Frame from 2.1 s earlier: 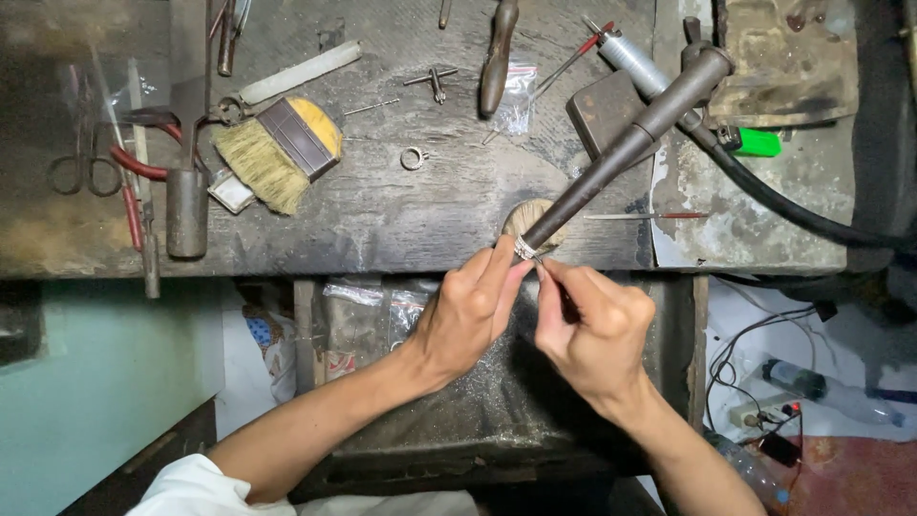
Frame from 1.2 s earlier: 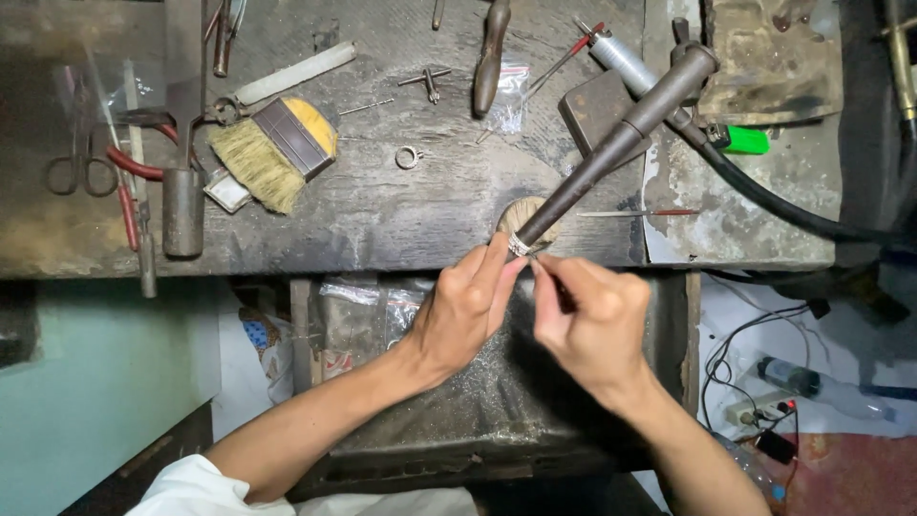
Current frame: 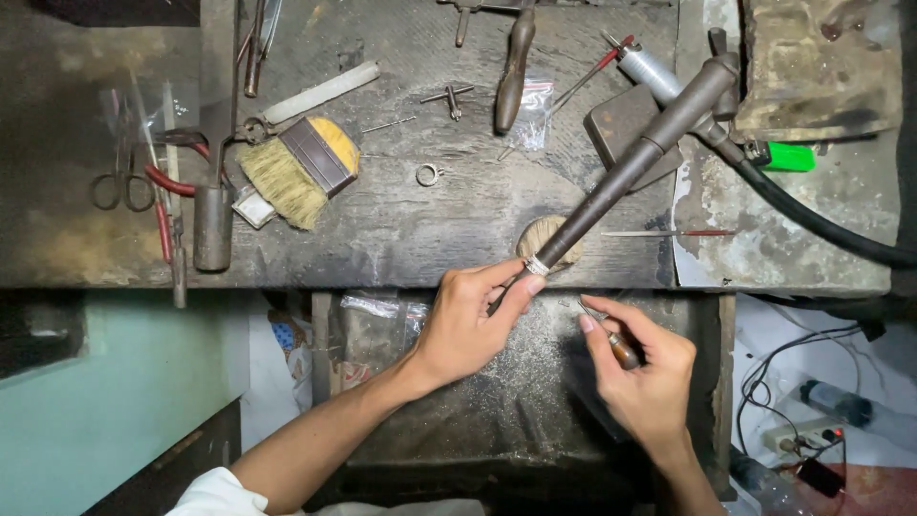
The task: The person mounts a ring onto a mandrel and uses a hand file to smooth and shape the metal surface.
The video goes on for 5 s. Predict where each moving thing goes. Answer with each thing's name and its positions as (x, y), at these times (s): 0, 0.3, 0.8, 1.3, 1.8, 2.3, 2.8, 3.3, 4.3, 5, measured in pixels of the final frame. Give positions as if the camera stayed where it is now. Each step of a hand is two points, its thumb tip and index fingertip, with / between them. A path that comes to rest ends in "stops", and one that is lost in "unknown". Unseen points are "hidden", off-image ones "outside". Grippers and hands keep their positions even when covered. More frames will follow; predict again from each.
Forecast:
small pointed tool with wooden knob handle: (613, 338) (607, 337) (604, 333) (586, 325) (587, 323) (580, 315) (579, 316) (589, 315) (578, 319) (592, 305)
left hand: (536, 281)/(541, 292) (537, 284)/(540, 301) (538, 284)/(539, 270) (539, 287)/(532, 272) (539, 287)/(527, 273) (536, 286)/(529, 259) stops
right hand: (586, 319)/(588, 302) (577, 325)/(581, 300) (580, 307)/(571, 287) (562, 294)/(551, 278) (562, 293)/(550, 274) (560, 291)/(555, 284) (564, 288)/(551, 287) (562, 289)/(552, 289) (562, 293)/(549, 294) (567, 283)/(555, 290)

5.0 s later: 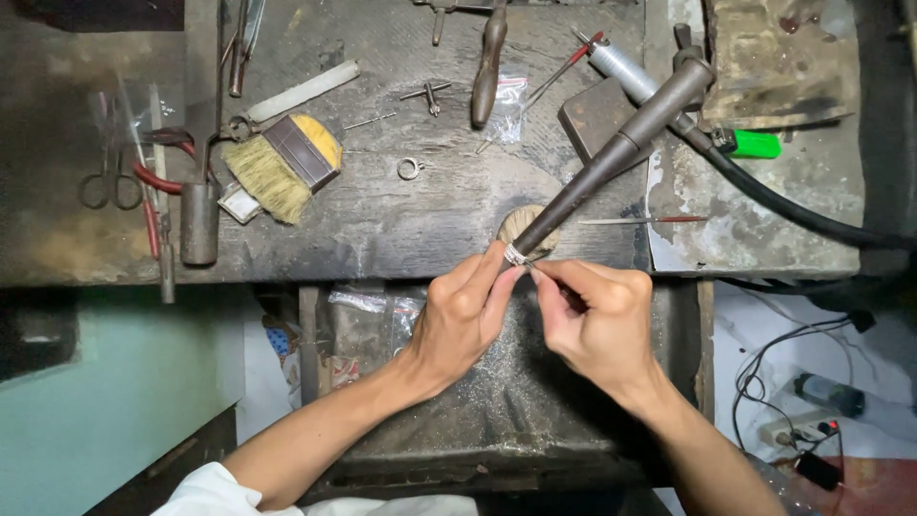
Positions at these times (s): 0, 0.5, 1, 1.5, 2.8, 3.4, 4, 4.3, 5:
small pointed tool with wooden knob handle: (566, 292) (582, 304) (570, 309) (562, 308) stops
left hand: (514, 275)/(506, 247) (513, 274)/(515, 250) (512, 273)/(525, 261) (513, 277)/(506, 257) (510, 272)/(514, 264) (515, 274)/(514, 271) stops

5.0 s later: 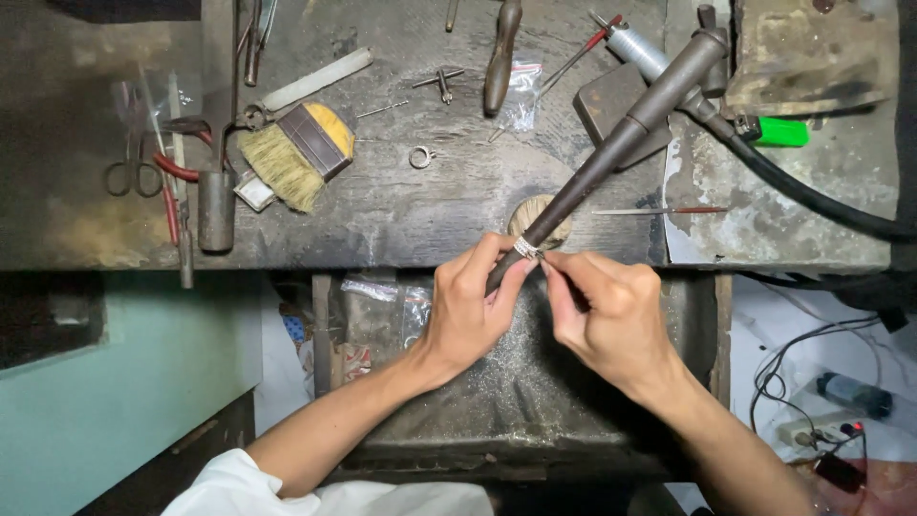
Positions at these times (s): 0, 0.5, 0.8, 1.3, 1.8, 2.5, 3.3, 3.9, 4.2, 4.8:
right hand: (551, 265)/(537, 268) (565, 262)/(553, 259) (556, 266)/(542, 257) (548, 266)/(533, 259) (550, 266)/(533, 255) (551, 269)/(535, 254) (550, 269)/(534, 253) (551, 268)/(535, 252) (549, 266)/(540, 261) (550, 270)/(538, 266)

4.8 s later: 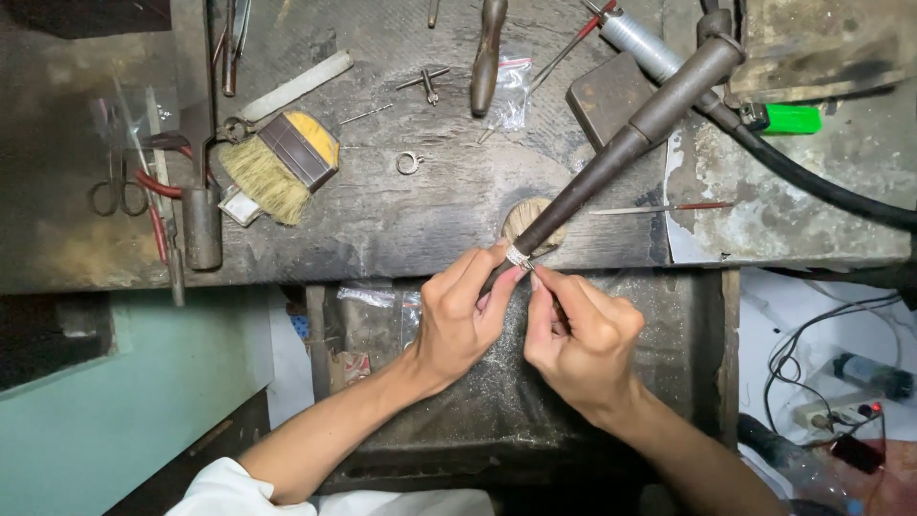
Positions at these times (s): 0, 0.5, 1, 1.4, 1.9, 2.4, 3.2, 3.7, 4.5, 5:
small pointed tool with wooden knob handle: (556, 307) (561, 308) (560, 308) (572, 293) (597, 308) (597, 301) (572, 303) (570, 304) stops
right hand: (544, 280)/(531, 277) (545, 280)/(531, 279) (544, 280)/(530, 279) (544, 272)/(531, 279) (570, 280)/(560, 278) (567, 279)/(558, 268) (545, 275)/(527, 268) (544, 274)/(526, 267) (543, 277)/(524, 267) (545, 276)/(531, 280)

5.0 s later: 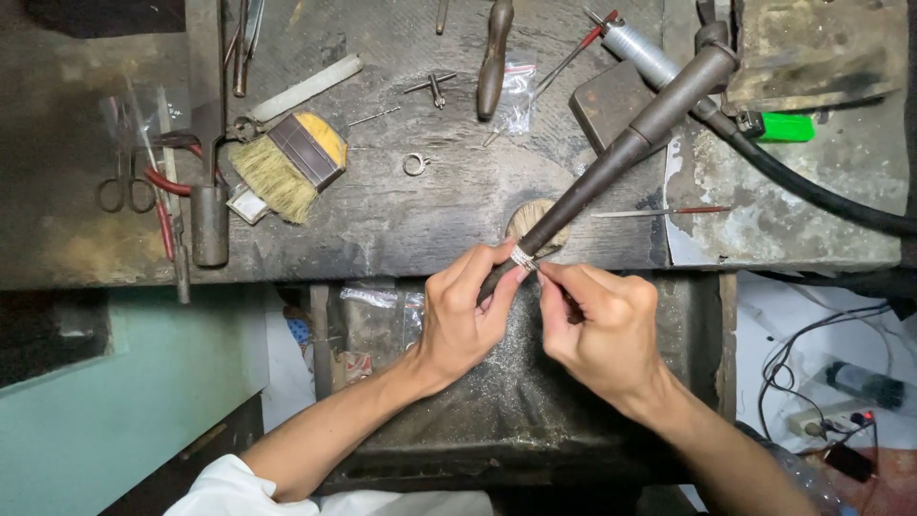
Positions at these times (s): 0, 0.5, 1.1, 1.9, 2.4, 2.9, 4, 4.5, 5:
small pointed tool with wooden knob handle: (569, 301) (586, 299) (580, 301) (584, 292) (583, 294) (578, 293) (574, 297) (567, 296) (597, 300)
right hand: (550, 274)/(537, 278) (557, 287)/(545, 278) (550, 276)/(534, 272) (551, 275)/(537, 276) (550, 275)/(535, 276) (554, 270)/(543, 279) (550, 279)/(539, 281) (547, 282)/(539, 286) (572, 286)/(556, 281)

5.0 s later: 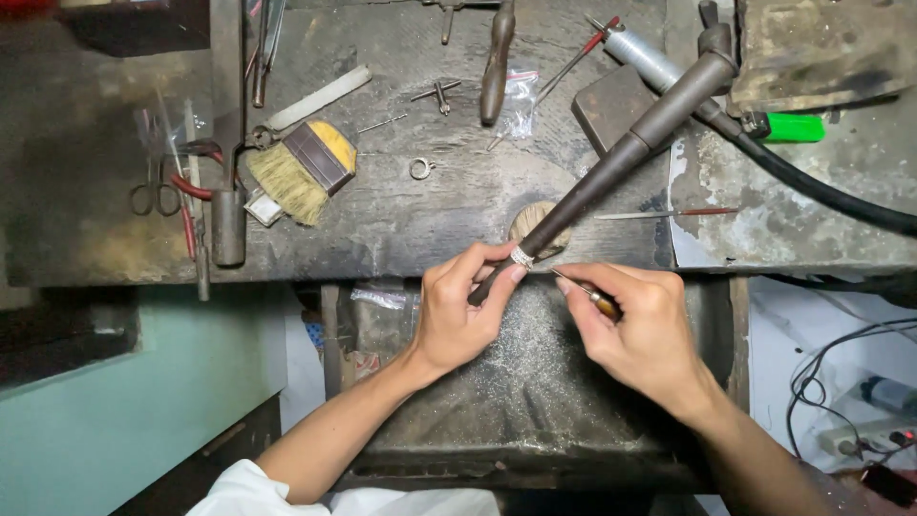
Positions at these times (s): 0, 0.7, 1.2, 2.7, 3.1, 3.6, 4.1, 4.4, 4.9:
tapered steel ring mandrel: (603, 173) (599, 169) (606, 173) (587, 163) (593, 165) (596, 166) (590, 175) (592, 180) (584, 175)
small pointed tool with wooden knob handle: (596, 298) (595, 285) (582, 291) (530, 153) (486, 129) (431, 100) (378, 71) stops
needle file with red handle: (666, 214) (666, 214) (666, 214) (666, 214) (666, 214) (666, 214) (638, 213) (678, 205) (667, 179)
right hand: (571, 285)/(555, 280) (565, 288)/(558, 261) (558, 278)/(539, 267) (556, 189)/(512, 155) (494, 135)/(487, 138) (453, 113)/(448, 116) (643, 240)/(640, 214) (659, 217)/(636, 213) (663, 187)/(666, 156)

